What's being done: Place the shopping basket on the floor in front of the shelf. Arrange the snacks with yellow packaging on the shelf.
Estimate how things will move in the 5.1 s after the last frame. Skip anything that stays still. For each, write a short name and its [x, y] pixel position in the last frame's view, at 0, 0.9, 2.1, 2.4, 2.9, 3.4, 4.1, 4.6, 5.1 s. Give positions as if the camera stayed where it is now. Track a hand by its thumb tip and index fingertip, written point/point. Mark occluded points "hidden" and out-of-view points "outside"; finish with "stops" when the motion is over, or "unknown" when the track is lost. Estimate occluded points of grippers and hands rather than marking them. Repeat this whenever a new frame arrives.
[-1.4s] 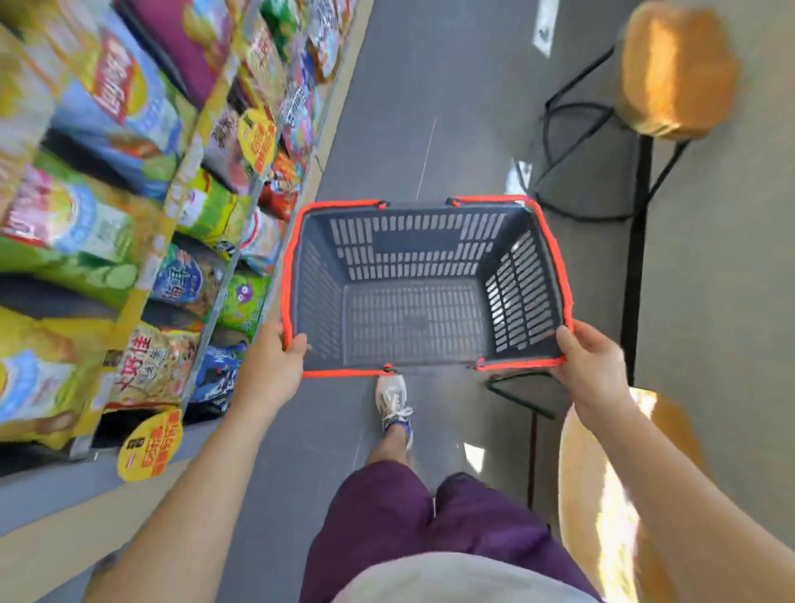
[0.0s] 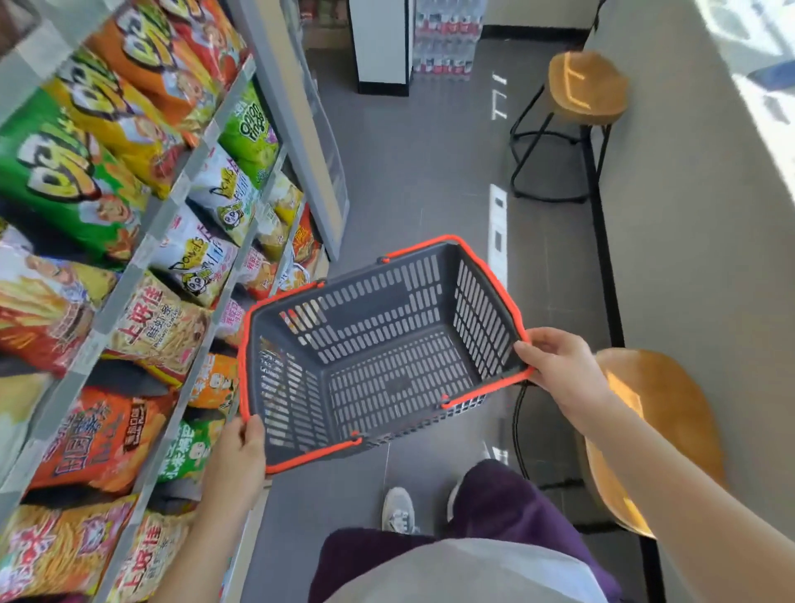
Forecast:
dark shopping basket with red handles: [383, 354] [367, 222] [352, 286] [349, 243] stops
left hand: [254, 413]/[261, 437] [347, 305]/[341, 307] [361, 339]/[350, 347] [353, 297]/[350, 292] [301, 56]/[303, 58] outside outside outside outside
right hand: [517, 346]/[510, 346] [422, 178]/[411, 177] [379, 259]/[375, 250] [375, 220]/[368, 222] [321, 5]/outside outside outside outside outside

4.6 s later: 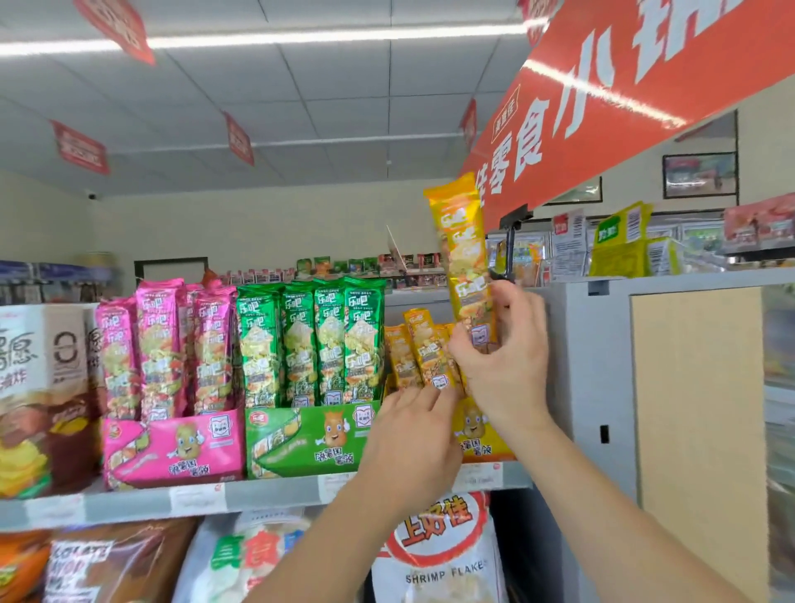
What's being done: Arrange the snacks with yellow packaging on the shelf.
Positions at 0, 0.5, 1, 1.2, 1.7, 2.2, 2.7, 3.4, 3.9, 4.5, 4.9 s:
long yellow snack packet: [470, 276] [550, 392] outside outside outside outside outside outside outside outside [473, 474]
left hand: [447, 434]/[455, 398] [465, 571]/[479, 481] outside outside outside outside [269, 576]/[300, 578] [244, 538]/[286, 541] [273, 515]/[285, 540] [337, 513]/[373, 504] [474, 425]/[487, 432]
right hand: [456, 327]/[478, 282] [525, 437]/[533, 402] outside/[436, 602] outside outside outside outside outside outside outside [430, 527]/[476, 403]

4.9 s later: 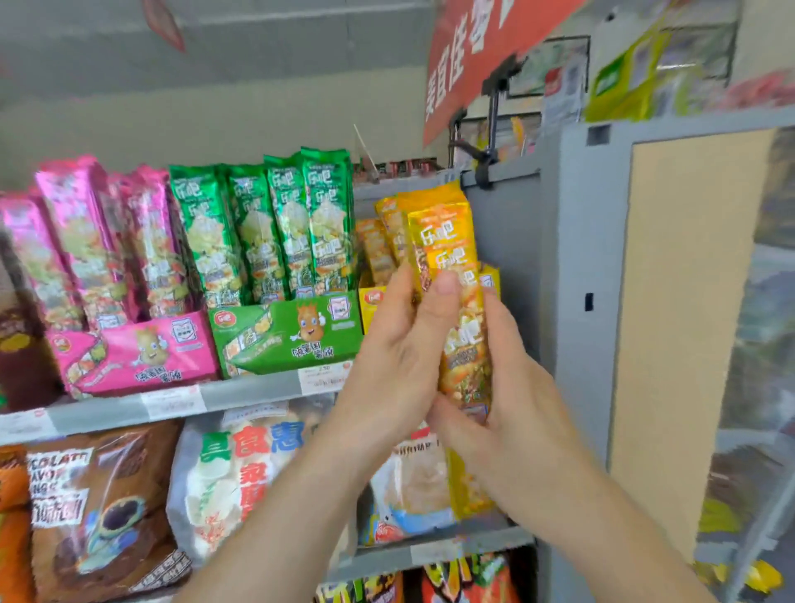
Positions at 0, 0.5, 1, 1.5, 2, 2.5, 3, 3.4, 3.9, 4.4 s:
long yellow snack packet: [457, 342] [428, 89] [416, 193] [350, 132] [446, 161] [454, 223] [446, 231] [441, 211] stops
long yellow snack packet: [445, 245] [445, 245] [439, 229] [444, 151] [594, 126] [532, 308] [527, 340] [496, 359] [443, 354] [408, 338]
left hand: [457, 295]/[472, 300] [427, 69]/[417, 66] [406, 151]/[404, 138] [347, 123]/[344, 101] [438, 129]/[420, 109] [444, 201]/[438, 159] [440, 213]/[419, 166] [473, 196]/[488, 225] [463, 241]/[415, 227] [410, 313]/[407, 278]
right hand: [413, 395]/[460, 271] [445, 130]/[457, 84] [443, 238]/[453, 228] [428, 165]/[438, 109] [570, 116]/[625, 45] [528, 289]/[542, 218] [501, 316]/[511, 253] [474, 313]/[484, 261] unknown

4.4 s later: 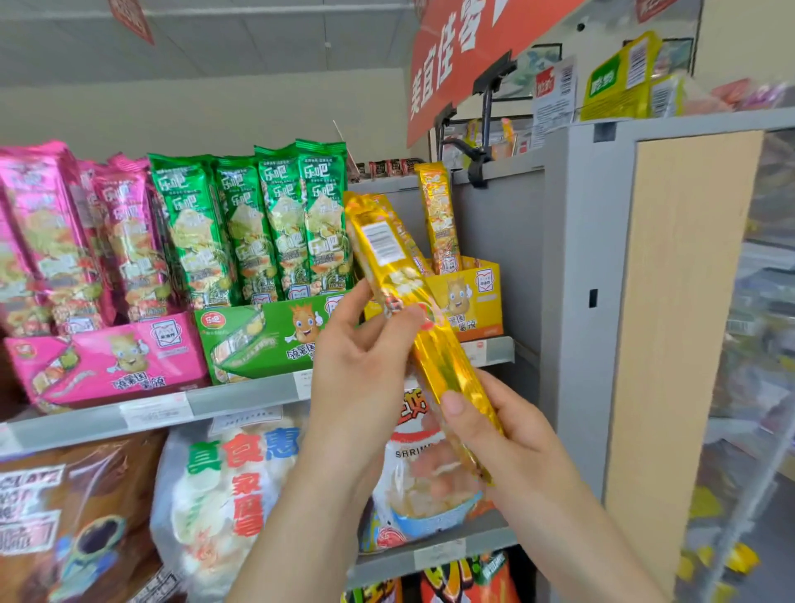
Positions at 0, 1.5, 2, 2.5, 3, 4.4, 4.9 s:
long yellow snack packet: [422, 336] [394, 389] [399, 369] [427, 220] [450, 167] [449, 212] [446, 220]
long yellow snack packet: [400, 236] [400, 236] [400, 236] [400, 236] [400, 236] [408, 160] [347, 154]
left hand: [419, 310]/[416, 274] [392, 350]/[384, 333] [369, 310]/[388, 313] [439, 170]/[383, 101] [414, 242]/[423, 220] [416, 224]/[426, 190] [409, 252]/[304, 143]
right hand: [422, 397]/[405, 376] [472, 512]/[464, 453] [458, 501]/[492, 443] [407, 290]/[435, 229] [429, 191]/[461, 173] [446, 230]/[471, 206] [407, 294]/[377, 279]

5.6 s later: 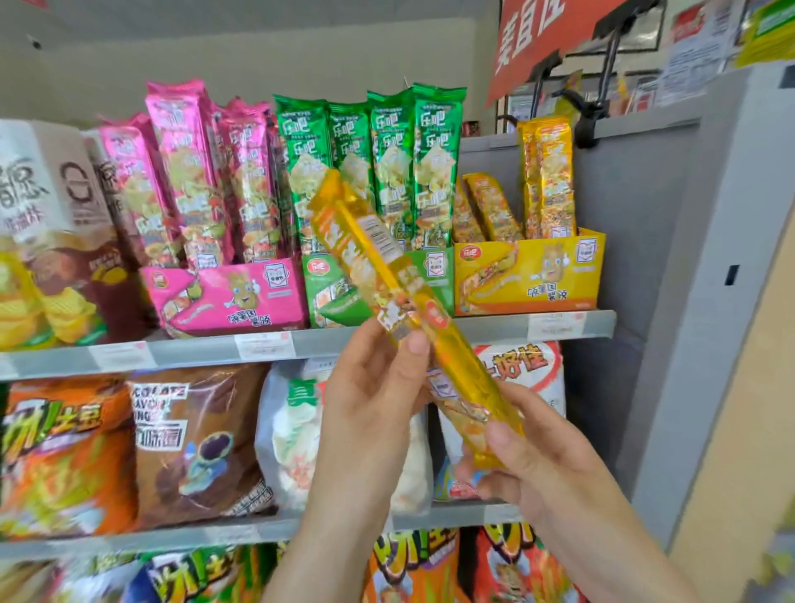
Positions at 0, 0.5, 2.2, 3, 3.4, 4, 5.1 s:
long yellow snack packet: [416, 323] [397, 381] [378, 377] [382, 396] [398, 371] [514, 371] [563, 179]
left hand: [427, 336]/[437, 322] [382, 365]/[418, 370] [306, 332]/[342, 321] unknown
right hand: [475, 443]/[458, 392] [495, 468]/[440, 438] [435, 510]/[452, 437] [432, 519]/[450, 449] [465, 531]/[470, 449] [472, 434]/[511, 343] [551, 218]/[567, 217]

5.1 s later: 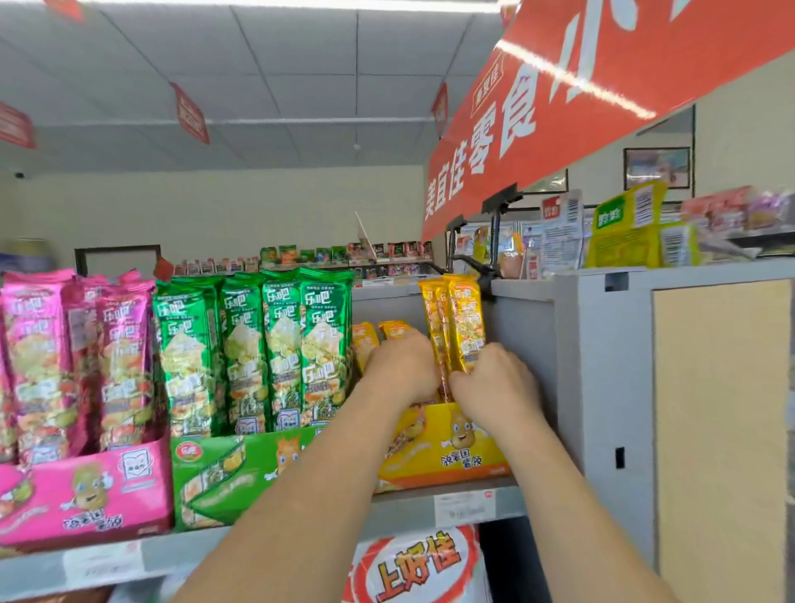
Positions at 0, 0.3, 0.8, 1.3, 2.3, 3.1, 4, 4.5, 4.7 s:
long yellow snack packet: [396, 332] [406, 333] [415, 287] [307, 375] outside outside outside outside outside
left hand: [428, 363]/[414, 359] [431, 374]/[422, 344] [429, 303]/[437, 257] [330, 418]/[316, 336] outside/[192, 600] outside outside [97, 595]/[119, 586] [179, 490]/[172, 515]
right hand: [459, 372]/[476, 369] [453, 371]/[467, 376] [449, 363]/[493, 318] [394, 469]/[357, 433] outside outside outside outside outside

